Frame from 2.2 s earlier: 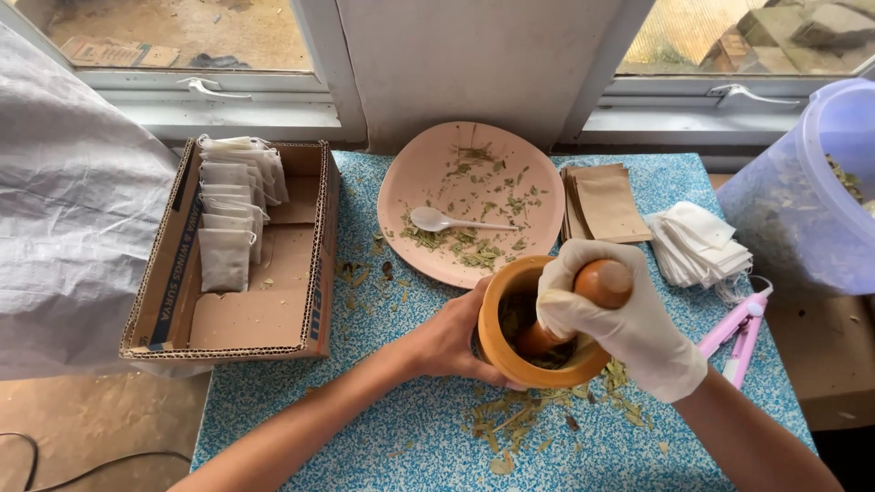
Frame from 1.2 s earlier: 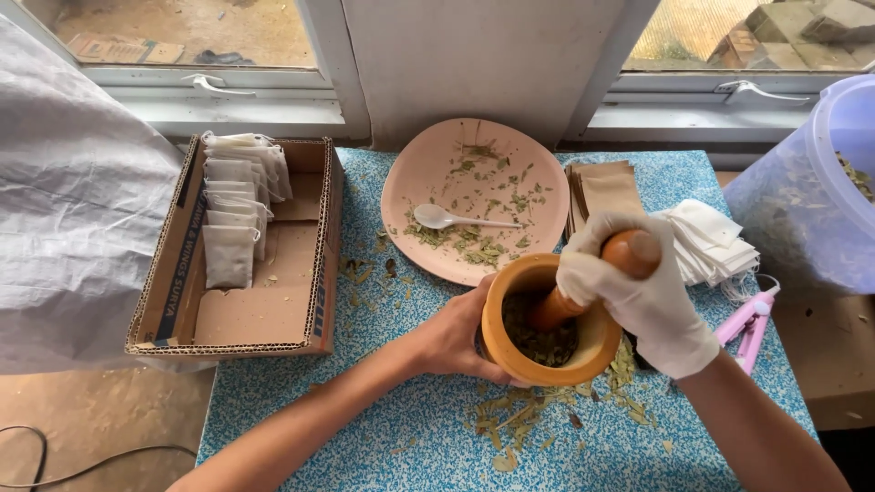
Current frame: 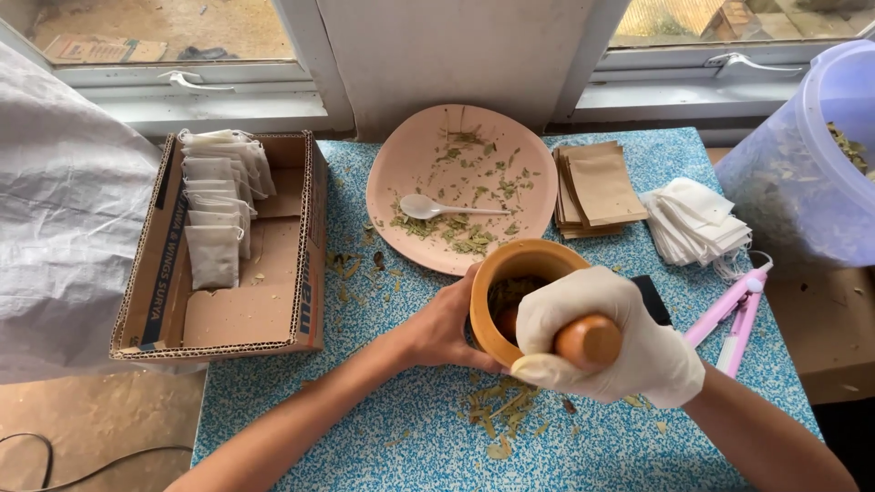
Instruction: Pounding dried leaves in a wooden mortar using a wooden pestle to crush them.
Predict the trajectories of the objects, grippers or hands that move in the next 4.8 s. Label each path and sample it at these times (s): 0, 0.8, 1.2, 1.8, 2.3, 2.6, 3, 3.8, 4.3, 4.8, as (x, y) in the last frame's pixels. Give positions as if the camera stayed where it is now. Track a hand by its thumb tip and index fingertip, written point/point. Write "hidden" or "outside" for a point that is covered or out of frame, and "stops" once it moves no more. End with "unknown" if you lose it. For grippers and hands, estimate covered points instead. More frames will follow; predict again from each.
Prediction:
wooden pestle: (559, 333) (572, 313) (556, 320) (554, 316) (571, 331) (559, 330) (566, 343) (568, 311) (558, 320) (573, 305)
right hand: (511, 368)/(543, 370) (519, 339)/(559, 352) (502, 360)/(544, 362) (494, 355)/(534, 350) (542, 370)/(559, 369) (500, 356)/(530, 352) (521, 385)/(540, 390) (508, 313)/(537, 332) (505, 361)/(547, 359) (526, 321)/(554, 337)

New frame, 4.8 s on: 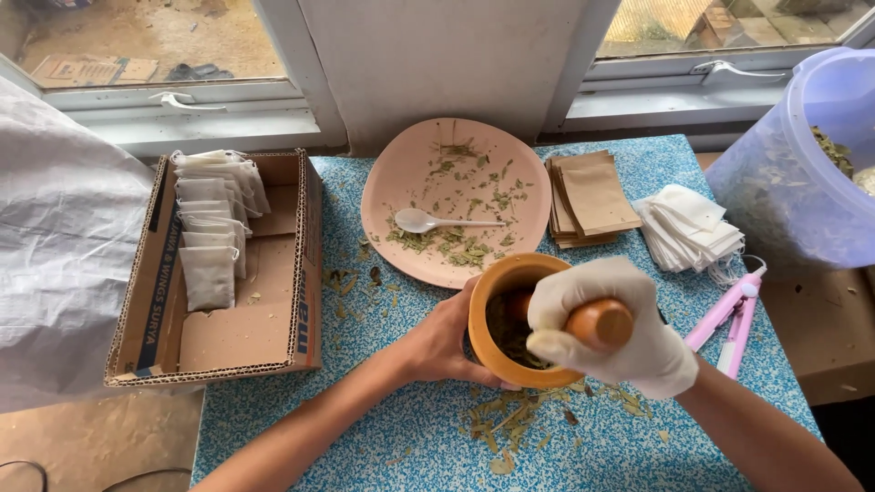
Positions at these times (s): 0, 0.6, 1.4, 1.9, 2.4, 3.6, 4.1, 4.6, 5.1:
wooden pestle: (571, 317) (603, 328) (563, 312) (570, 315) (550, 343) (563, 301) (573, 323) (555, 347) (602, 312)
right hand: (526, 335)/(553, 350) (564, 351)/(588, 355) (519, 316)/(546, 330) (524, 326)/(557, 338) (509, 385)/(531, 385) (528, 315)/(552, 320) (534, 334)/(555, 348) (512, 400)/(541, 378) (601, 313)/(618, 330)

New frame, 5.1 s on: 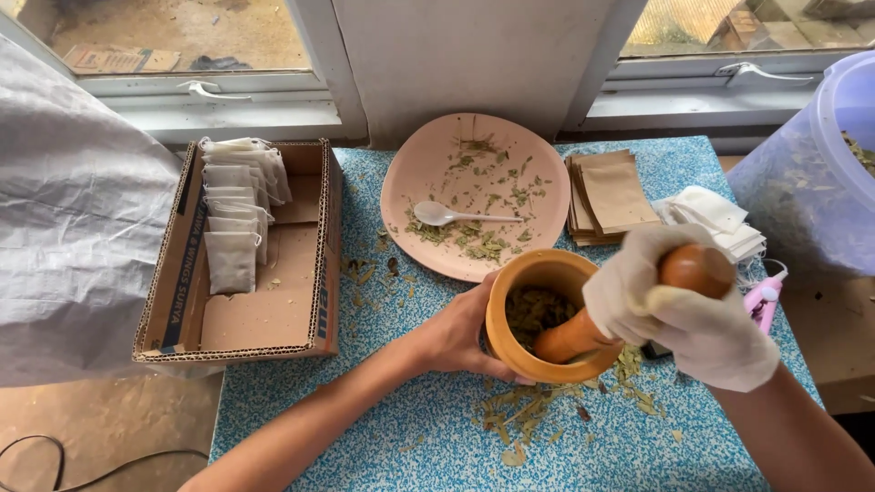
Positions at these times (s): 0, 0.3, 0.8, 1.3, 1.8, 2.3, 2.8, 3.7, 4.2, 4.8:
wooden pestle: (629, 305) (587, 310) (581, 322) (620, 349) (623, 316) (592, 326) (588, 302) (595, 343) (606, 344) (615, 316)
right hand: (629, 305)/(644, 323) (539, 326)/(562, 332) (547, 346)/(573, 351) (561, 405)/(605, 397) (585, 327)/(618, 341) (535, 356)/(574, 366) (541, 304)/(568, 325) (554, 371)/(582, 376) (571, 379)/(594, 385) (579, 337)/(598, 342)

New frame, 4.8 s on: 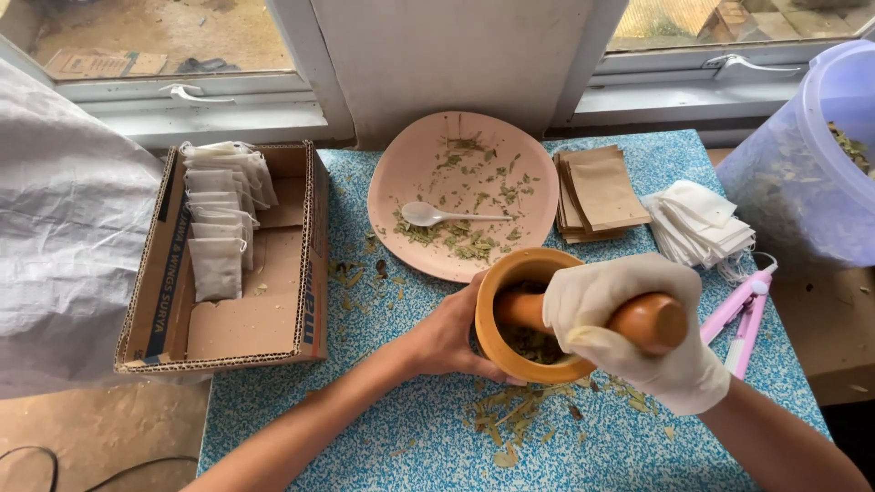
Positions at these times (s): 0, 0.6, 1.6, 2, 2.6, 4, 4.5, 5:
wooden pestle: (595, 316) (581, 321) (589, 324) (564, 298) (579, 305) (591, 317) (587, 303) (588, 315)
right hand: (559, 338)/(579, 342) (540, 351)/(571, 354) (544, 344)/(572, 352) (521, 305)/(548, 316) (532, 329)/(564, 334) (548, 343)/(579, 356) (544, 305)/(565, 316) (550, 325)/(572, 341)

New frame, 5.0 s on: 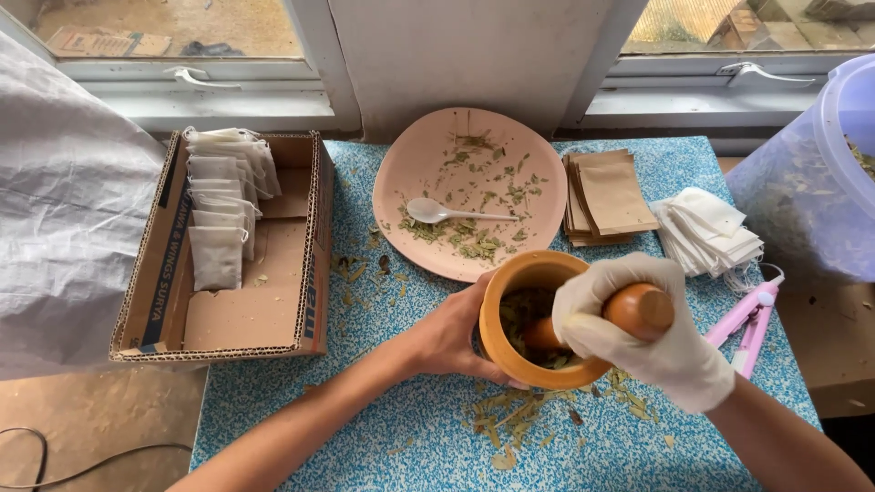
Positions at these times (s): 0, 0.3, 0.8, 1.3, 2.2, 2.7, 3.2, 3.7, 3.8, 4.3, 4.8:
wooden pestle: (599, 321) (604, 341) (598, 330) (591, 339) (598, 316) (601, 300) (599, 328) (592, 327) (600, 317) (596, 318) (598, 311)
left hand: (516, 388)/(524, 267) (521, 386)/(525, 258) (520, 385)/(525, 260) (518, 383)/(523, 264) (529, 373)/(514, 254) (529, 373)/(514, 253) (530, 375)/(517, 255) (522, 378)/(516, 262) (522, 378)/(516, 262) (522, 379)/(518, 262) (530, 372)/(518, 249)
right hand: (559, 330)/(581, 347) (553, 374)/(590, 381) (545, 369)/(587, 368) (541, 383)/(577, 374) (555, 341)/(584, 345) (562, 308)/(589, 312) (561, 352)/(589, 355) (576, 365)/(585, 356) (566, 349)/(579, 343) (559, 354)/(573, 350) (553, 321)/(584, 338)

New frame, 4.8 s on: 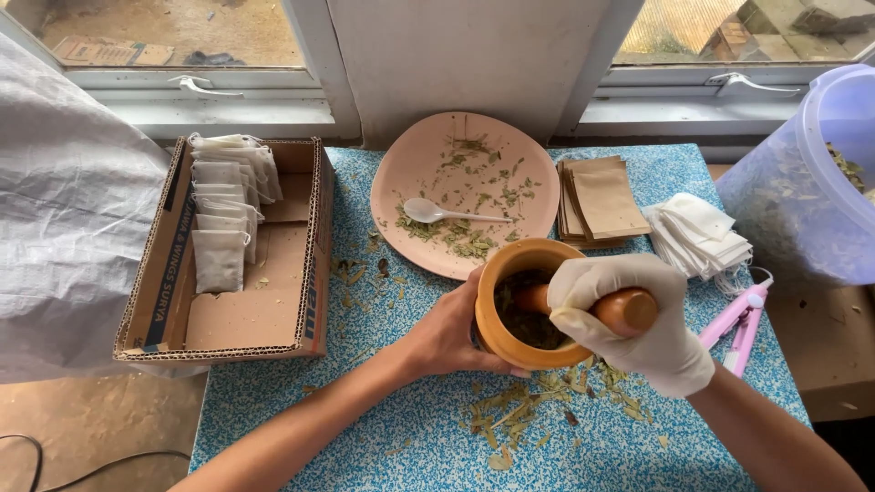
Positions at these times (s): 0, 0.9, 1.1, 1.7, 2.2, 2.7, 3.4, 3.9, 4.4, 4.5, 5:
wooden pestle: (588, 306) (593, 329) (573, 325) (579, 334) (589, 301) (583, 308) (585, 311) (586, 311) (604, 317) (583, 313) (589, 336)
right hand: (544, 316)/(574, 332) (551, 369)/(573, 366) (529, 350)/(550, 349) (531, 368)/(556, 364) (561, 298)/(589, 315) (539, 321)/(576, 338) (537, 325)/(570, 338) (551, 328)/(567, 332) (599, 330)/(612, 340) (556, 326)/(581, 335) (551, 378)/(585, 373)

